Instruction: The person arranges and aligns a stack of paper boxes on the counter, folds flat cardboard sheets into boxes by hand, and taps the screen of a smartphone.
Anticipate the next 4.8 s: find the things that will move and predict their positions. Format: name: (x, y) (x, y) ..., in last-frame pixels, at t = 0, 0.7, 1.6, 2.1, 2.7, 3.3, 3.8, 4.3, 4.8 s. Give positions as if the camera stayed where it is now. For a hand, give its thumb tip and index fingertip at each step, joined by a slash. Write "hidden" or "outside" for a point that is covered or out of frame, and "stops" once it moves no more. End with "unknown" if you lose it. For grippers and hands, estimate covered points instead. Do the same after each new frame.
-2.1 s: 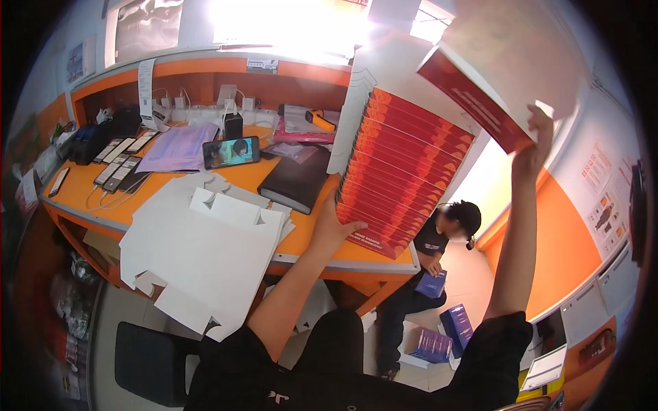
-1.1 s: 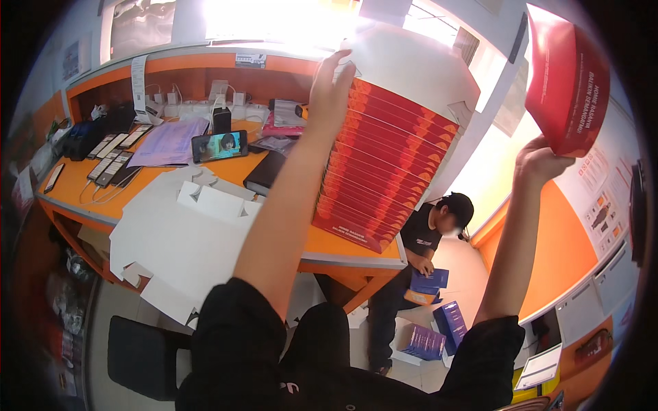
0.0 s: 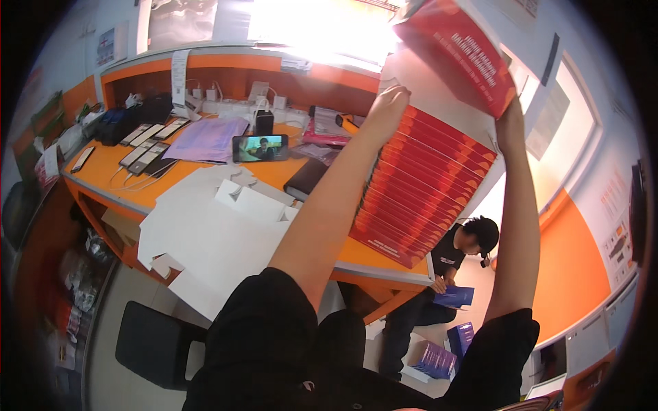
stack of nested red paper boxes: (419, 187) (420, 188) (423, 206) (423, 206) (423, 206) (429, 200) (422, 210) (410, 199) (426, 216)
red paper box with open lid: (455, 53) (441, 54) (466, 104) (469, 111) (467, 114) (468, 112) (463, 113) (454, 108) (420, 95)
left hand: (406, 90)/(413, 90) (408, 91)/(413, 92) (420, 98)/(400, 65) (436, 114)/(410, 73) (435, 123)/(410, 79) (442, 101)/(424, 75) (435, 91)/(412, 81) (393, 94)/(399, 78) (507, 129)/(489, 104)
right hand: (496, 88)/(498, 73) (492, 84)/(485, 71) (531, 109)/(516, 113) (528, 126)/(510, 118) (516, 131)/(507, 113) (515, 144)/(517, 119) (516, 140)/(499, 124) (499, 173)/(502, 146) (516, 133)/(506, 121)

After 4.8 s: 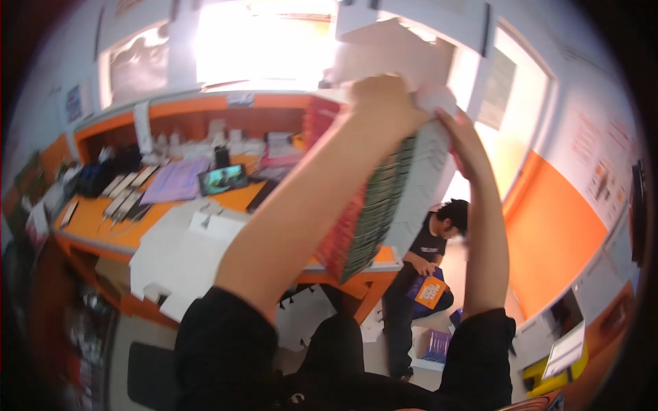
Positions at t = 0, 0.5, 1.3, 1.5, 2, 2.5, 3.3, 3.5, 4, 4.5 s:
stack of nested red paper boxes: (375, 206) (352, 149) (348, 152) (349, 148) (379, 186) (376, 194) (379, 189) (380, 191) (375, 195) (376, 206)
red paper box with open lid: (344, 103) (370, 98) (373, 100) (375, 98) (385, 98) (396, 107) (400, 120) (401, 123) (396, 122) (410, 130)
left hand: (423, 108)/(405, 92) (423, 111)/(417, 108) (429, 115)/(426, 102) (432, 126)/(430, 112) (360, 62)/(360, 51) (343, 117)/(335, 98) (331, 100)/(343, 105) (330, 101)/(339, 108) (314, 97)/(333, 100) (384, 126)/(371, 118)
right hand: (440, 109)/(434, 102) (449, 111)/(443, 112) (447, 114)/(441, 111) (450, 116)/(445, 113) (462, 118)/(487, 98) (452, 104)/(442, 115) (438, 112)/(437, 117) (432, 116)/(430, 121) (458, 113)/(446, 133) (456, 125)/(446, 127)

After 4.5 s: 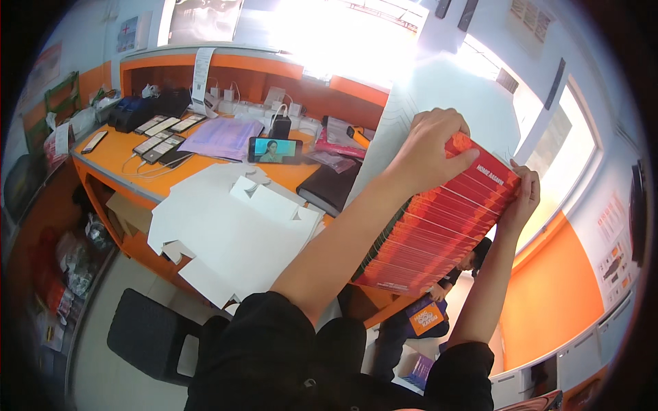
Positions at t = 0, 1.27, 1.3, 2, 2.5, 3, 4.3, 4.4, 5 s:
stack of nested red paper boxes: (432, 224) (435, 219) (435, 219) (442, 197) (435, 190) (430, 188) (423, 189) stops
red paper box with open lid: (488, 162) (479, 158) (480, 157) (469, 142) (464, 136) (466, 136) (456, 130) stops
left hand: (474, 153)/(464, 141) (431, 130)/(445, 126) (430, 129)/(443, 126) (422, 207)/(395, 161) (402, 227)/(381, 183) (385, 256)/(374, 218) unknown
right hand: (524, 170)/(514, 169) (511, 164)/(501, 154) (510, 163)/(500, 153) (443, 239)/(461, 231) (429, 238)/(453, 228) (425, 234)/(446, 220) (324, 290)/(334, 289) (305, 294)/(320, 296) (301, 310)/(300, 303)

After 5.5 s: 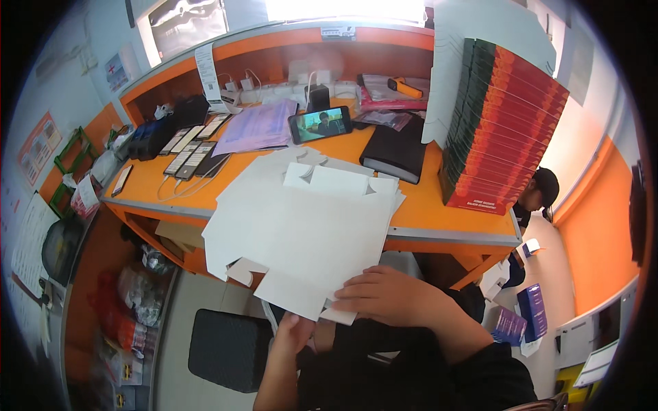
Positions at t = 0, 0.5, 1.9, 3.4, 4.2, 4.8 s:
red and green foldable box with white inside: (314, 238) (315, 240) (303, 241) (221, 235) (228, 227) (220, 328)
left hand: (291, 311)/(311, 293) (307, 318)/(324, 320) (298, 307)/(284, 285) (203, 303)/(209, 280) (209, 307)/(220, 281) (250, 365)/(245, 344)
right hand: (361, 316)/(336, 306) (367, 315)/(356, 300) (317, 292)/(314, 285) (285, 399)/(261, 390) (281, 351)/(276, 344) (295, 283)/(280, 237)

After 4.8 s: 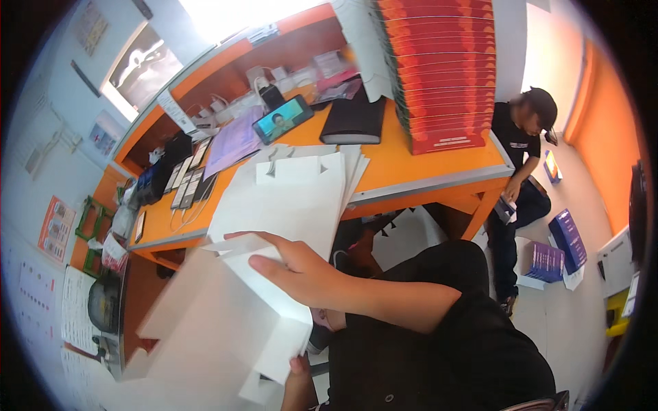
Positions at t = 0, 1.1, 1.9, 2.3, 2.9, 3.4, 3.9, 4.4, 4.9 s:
red and green foldable box with white inside: (226, 319) (201, 339) (212, 340) (205, 344) (255, 302) (273, 327) (273, 326) (273, 350) (238, 310)
left hand: (272, 350)/(269, 333) (185, 362)/(184, 332) (228, 347)/(200, 335) (243, 344)/(207, 327) (269, 330)/(233, 304) (261, 333)/(207, 312) (268, 334)/(213, 306) (259, 353)/(191, 332) (205, 395)/(156, 342)
right hand: (250, 265)/(238, 232) (248, 339)/(232, 335) (265, 347)/(230, 347) (262, 350)/(227, 324) (244, 291)/(221, 275) (271, 322)/(255, 313) (264, 316)/(254, 302) (263, 336)/(250, 326) (254, 266)/(250, 258)

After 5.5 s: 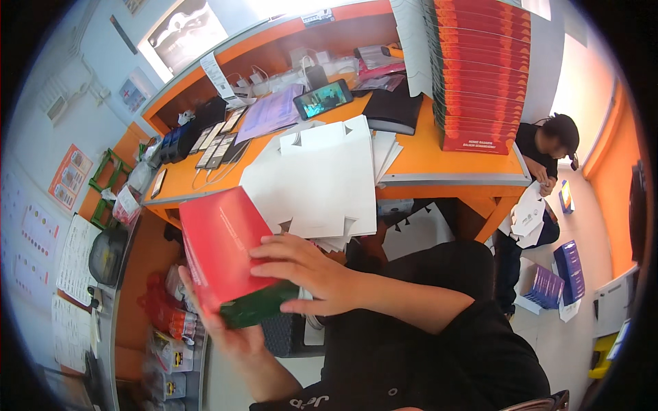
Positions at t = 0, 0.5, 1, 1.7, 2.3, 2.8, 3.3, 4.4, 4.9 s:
red and green foldable box with white inside: (234, 259) (245, 266) (258, 289) (239, 251) (252, 258) (247, 269) (268, 261) outside outside
left hand: (208, 315)/(183, 269) (206, 299)/(207, 270) (222, 326)/(216, 278) (227, 291)/(214, 264) (249, 278)/(231, 267) (244, 298)/(219, 282) (258, 325)/(227, 298) outside outside
right hand: (283, 301)/(259, 264) (294, 294)/(276, 240) (290, 264)/(283, 242) (294, 295)/(274, 285) (304, 295)/(292, 282) (303, 308)/(296, 297) (328, 308)/(331, 300) unknown

